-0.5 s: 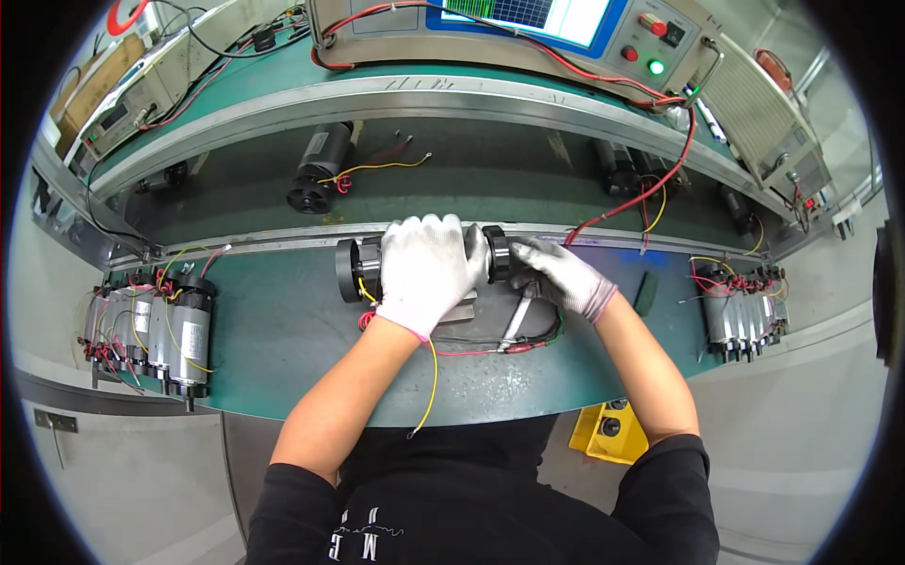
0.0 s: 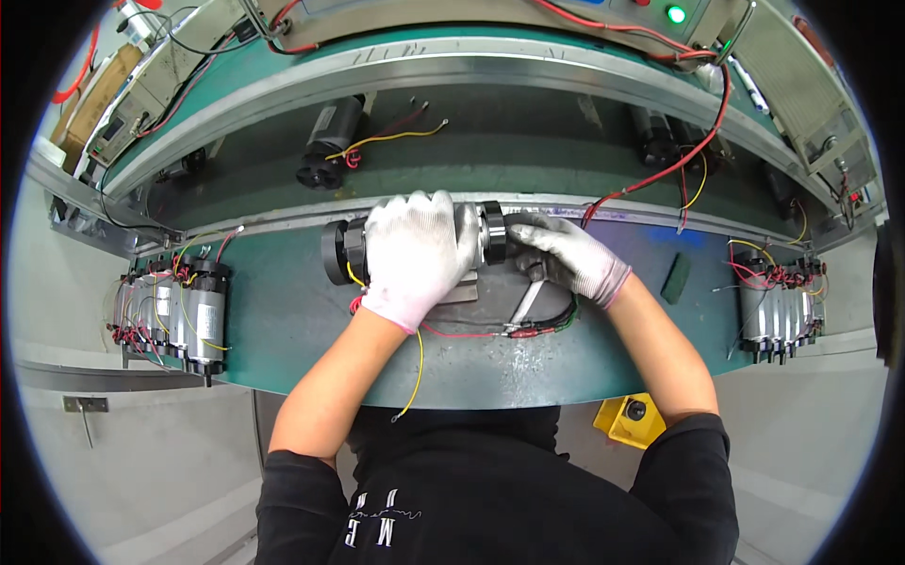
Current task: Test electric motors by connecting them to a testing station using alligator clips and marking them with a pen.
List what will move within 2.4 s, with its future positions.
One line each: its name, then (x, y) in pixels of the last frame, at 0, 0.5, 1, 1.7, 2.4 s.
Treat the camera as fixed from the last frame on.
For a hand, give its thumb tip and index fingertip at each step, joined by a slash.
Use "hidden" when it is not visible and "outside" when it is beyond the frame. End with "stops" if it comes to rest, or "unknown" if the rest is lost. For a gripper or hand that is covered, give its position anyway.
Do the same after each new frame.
left hand: (468, 216)/(440, 223) (471, 211)/(443, 216) (472, 213)/(439, 219) (474, 216)/(444, 217) (497, 264)/(496, 208)
right hand: (514, 233)/(501, 228) (511, 223)/(499, 223) (563, 178)/(566, 133) (584, 318)/(566, 261) (528, 230)/(527, 195)

